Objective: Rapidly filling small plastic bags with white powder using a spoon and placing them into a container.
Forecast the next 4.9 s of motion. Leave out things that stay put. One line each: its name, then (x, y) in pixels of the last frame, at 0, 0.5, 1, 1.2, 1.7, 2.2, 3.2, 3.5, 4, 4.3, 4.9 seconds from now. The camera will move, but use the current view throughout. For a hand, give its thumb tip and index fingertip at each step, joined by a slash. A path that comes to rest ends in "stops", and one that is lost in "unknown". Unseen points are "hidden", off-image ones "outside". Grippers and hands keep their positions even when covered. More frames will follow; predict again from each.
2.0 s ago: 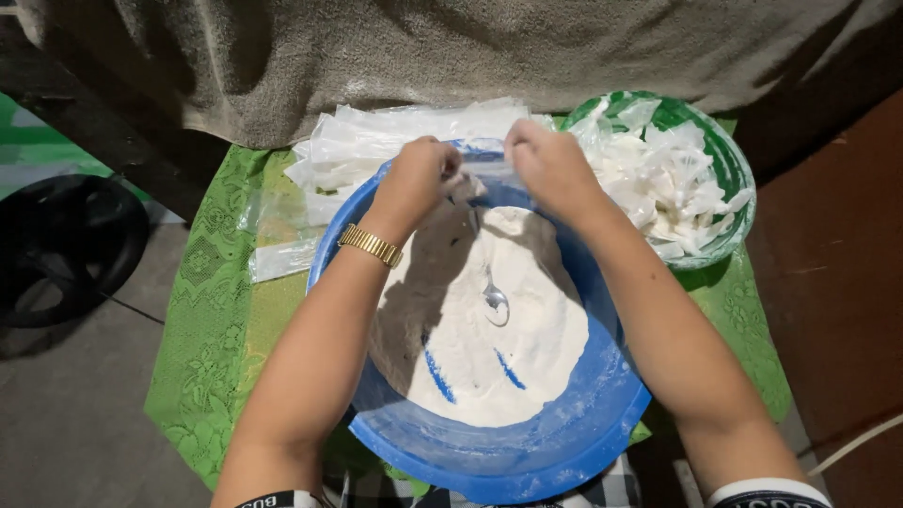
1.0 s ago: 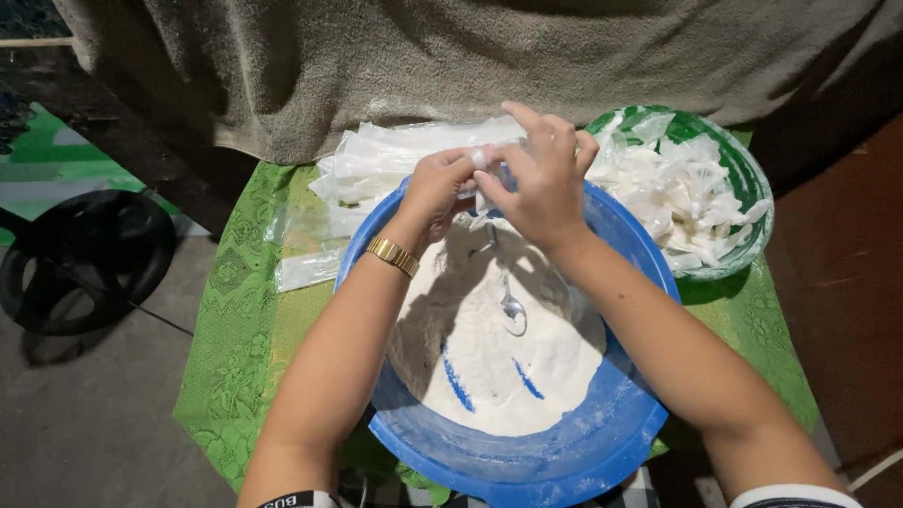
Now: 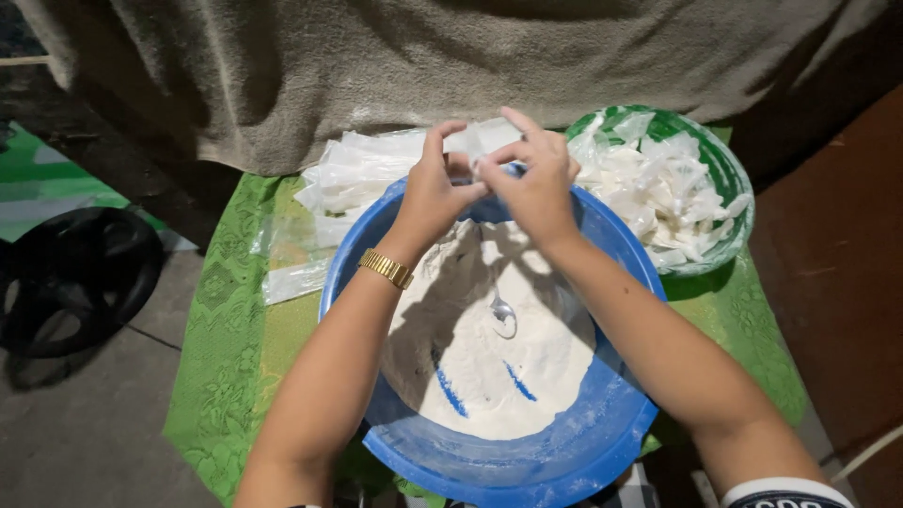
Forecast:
metal spoon: (497, 289) (497, 289) (497, 289) (497, 289) (497, 289) (497, 289) (497, 289) (497, 289) (497, 289) (497, 289) (484, 276)
small clear plastic bag: hidden hidden hidden hidden hidden (502, 146) (508, 124) (482, 133) (468, 144) (462, 147) (446, 187)
left hand: (487, 189)/(466, 130) (482, 181)/(454, 141) (335, 51)/(287, 18) (300, 92)/(247, 50) (312, 107)/(337, 105) (355, 90)/(386, 44) (483, 155)/(463, 155) (469, 145)/(459, 162) (462, 158)/(435, 148) (469, 143)/(464, 144) (469, 161)/(457, 151)
right hand: (479, 166)/(484, 174) (625, 85)/(664, 70) (655, 55)/(688, 37) (634, 80)/(663, 31) (556, 80)/(544, 80) (503, 154)/(527, 153) (548, 72)/(537, 78) (503, 120)/(512, 110) (502, 124)/(504, 120) (502, 105)/(496, 152) (459, 229)/(462, 227)

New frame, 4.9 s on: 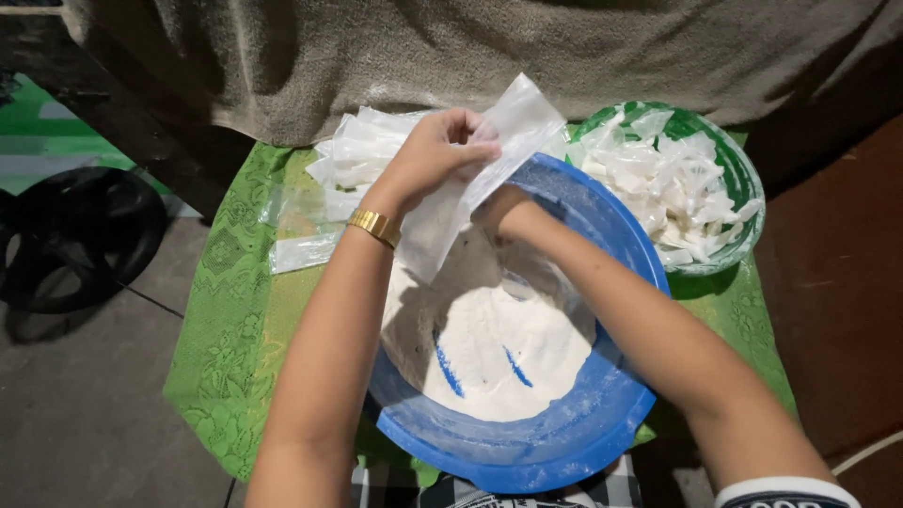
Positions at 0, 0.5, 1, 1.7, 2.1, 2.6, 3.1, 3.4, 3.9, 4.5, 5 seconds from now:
metal spoon: (505, 265) (492, 239) (477, 212) (580, 127) (581, 129) (547, 144) (599, 132) (539, 234) (516, 276) stops
small clear plastic bag: (473, 172) (446, 176) (443, 170) (448, 204) (450, 207) (453, 213) (456, 197) (460, 193) (490, 175) (535, 145) (491, 156)
left hand: (499, 148)/(487, 137) (456, 137)/(460, 150) (458, 136)/(458, 149) (481, 165)/(470, 182) (488, 179)/(477, 195) (496, 189)/(485, 200) (487, 143)/(487, 135) (475, 132)/(473, 118) (505, 163)/(501, 105) (523, 171)/(527, 181) (482, 163)/(479, 155)
right hand: (479, 217)/(481, 215) (508, 155)/(505, 157) (501, 167)/(489, 173) (675, 77)/(646, 89) (671, 77)/(643, 91) (622, 84)/(600, 99) (697, 75)/(675, 78) (529, 164)/(525, 171) (525, 121)/(528, 119) (639, 85)/(636, 85) (512, 163)/(511, 157)

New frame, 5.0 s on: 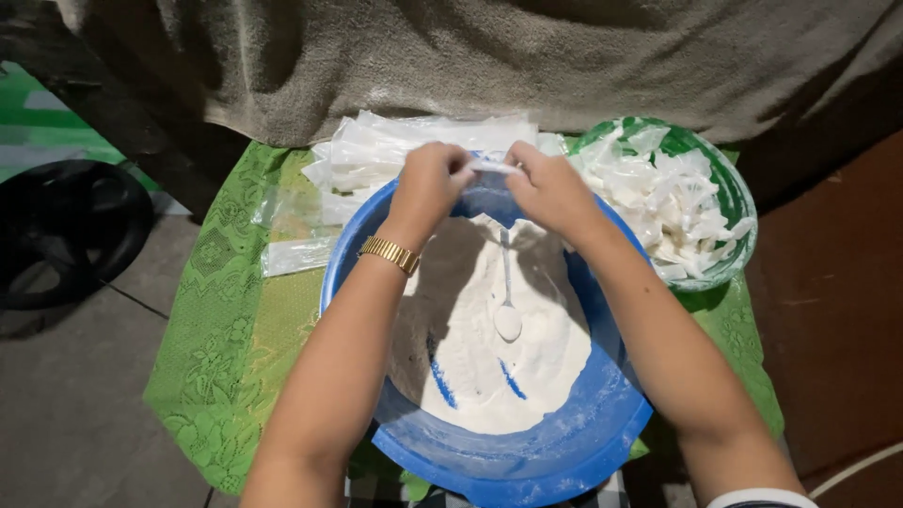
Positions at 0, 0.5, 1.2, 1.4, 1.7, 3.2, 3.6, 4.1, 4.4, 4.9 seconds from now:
small clear plastic bag: (487, 167) (498, 182) (496, 151) (500, 142) (503, 147) hidden hidden hidden hidden hidden
small clear plastic bag: hidden hidden hidden hidden hidden (481, 127) (501, 80) (515, 144) (501, 162) (541, 147)
left hand: (477, 174)/(475, 165) (486, 168)/(490, 161) (500, 161)/(492, 153) (501, 158)/(498, 167) (509, 181)/(507, 157) (455, 172)/(453, 158) (470, 155)/(461, 119) (520, 156)/(498, 155) (503, 144)/(496, 174) (495, 207)/(473, 209)
right hand: (508, 175)/(507, 169) (501, 162)/(506, 140) (504, 157)/(509, 158) (507, 154)/(511, 153) (515, 152)/(514, 154) (532, 101)/(529, 106) (566, 42)/(568, 40) (546, 114)/(536, 101) (525, 131)/(521, 141) (638, 86)/(622, 105)

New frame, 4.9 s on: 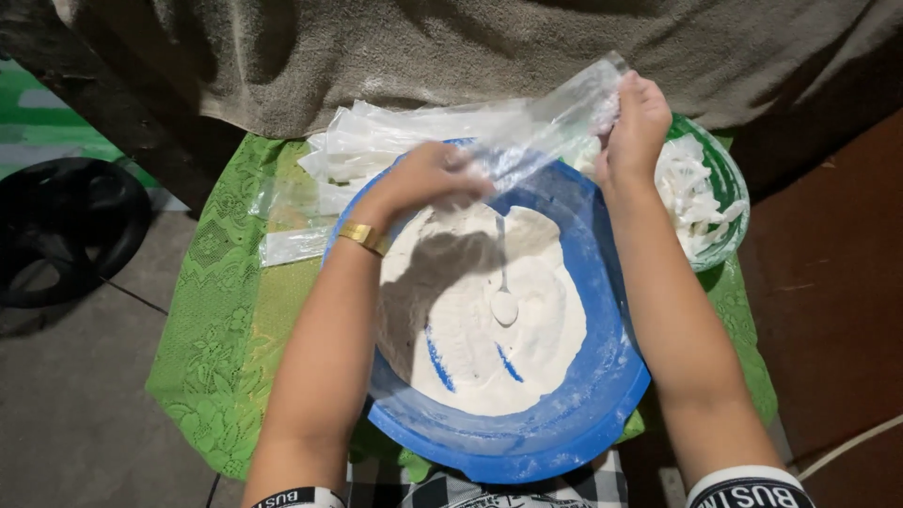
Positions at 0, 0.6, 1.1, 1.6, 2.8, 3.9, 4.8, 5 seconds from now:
metal spoon: (504, 275) (504, 275) (504, 275) (504, 275) (502, 169) (579, 116) (501, 290) (501, 290)
small clear plastic bag: (539, 134) (410, 117) (465, 181) (447, 180) (427, 172) (442, 199) (516, 150) (515, 153)
left hand: (495, 193)/(474, 195) (365, 70)/(354, 80) (487, 123)/(469, 149) (476, 149)/(470, 149) (445, 118)/(435, 161) (474, 135)/(462, 150) (512, 178)/(517, 197) (517, 187)/(512, 196)
right hand: (634, 72)/(618, 92) (516, 220)/(509, 210) (486, 153)/(488, 136) (503, 231)/(510, 224) (550, 113)/(544, 115) (671, 64)/(654, 60) (601, 81)/(596, 76) (588, 83)/(582, 85)

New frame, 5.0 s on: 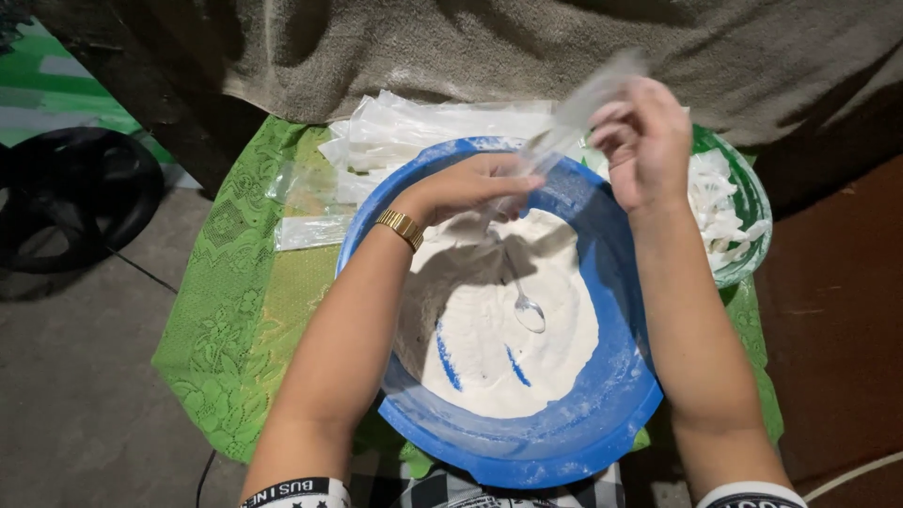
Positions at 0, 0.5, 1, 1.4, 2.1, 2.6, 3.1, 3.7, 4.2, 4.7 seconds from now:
small clear plastic bag: (545, 152) (545, 147) (507, 152) (515, 175) (507, 147) (521, 139) (511, 142) (651, 81) hidden hidden
left hand: (545, 187)/(537, 195) (540, 176)/(538, 199) (492, 167)/(485, 155) (510, 165)/(517, 148) (506, 145)/(513, 126) (516, 145)/(519, 121) (513, 178)/(499, 98) (474, 104)/(464, 67) (421, 78)/(428, 87) (475, 72)/(476, 79)
right hand: (624, 87)/(617, 89) (649, 80)/(641, 76) (529, 151)/(528, 162) (503, 155)/(500, 146) (505, 145)/(509, 153) (530, 140)/(531, 145) (513, 151)/(518, 153) (699, 75)/(706, 79) (669, 75)/(711, 53) (641, 82)/(662, 65)

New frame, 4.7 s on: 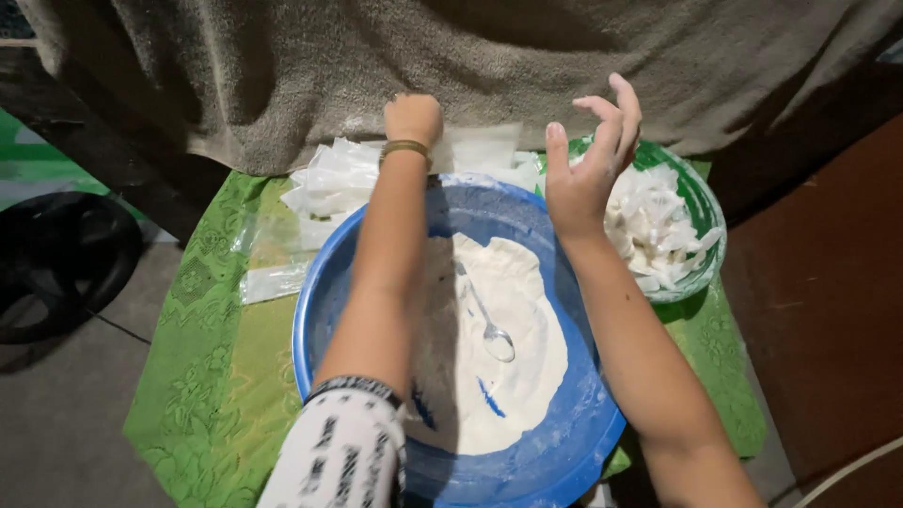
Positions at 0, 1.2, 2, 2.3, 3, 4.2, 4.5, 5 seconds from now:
metal spoon: (484, 315) (484, 315) (475, 298) (467, 247) (488, 194) (540, 163) (551, 159) (525, 165)
small clear plastic bag: (468, 147) (463, 210) (412, 192) (410, 196) (402, 194) (410, 212) stops
left hand: (424, 114)/(427, 119) (467, 182)/(450, 129) (437, 143)/(437, 166) (437, 142)/(427, 161) (423, 140)/(393, 181) (444, 169)/(402, 195) (439, 168)/(442, 195) (438, 163)/(405, 192)
right hand: (559, 124)/(575, 107) (472, 175)/(479, 165) (463, 262)/(468, 258) (460, 204)/(461, 196) (548, 123)/(513, 144) (624, 103)/(577, 114) (645, 102)/(600, 111) (593, 105)/(558, 115)

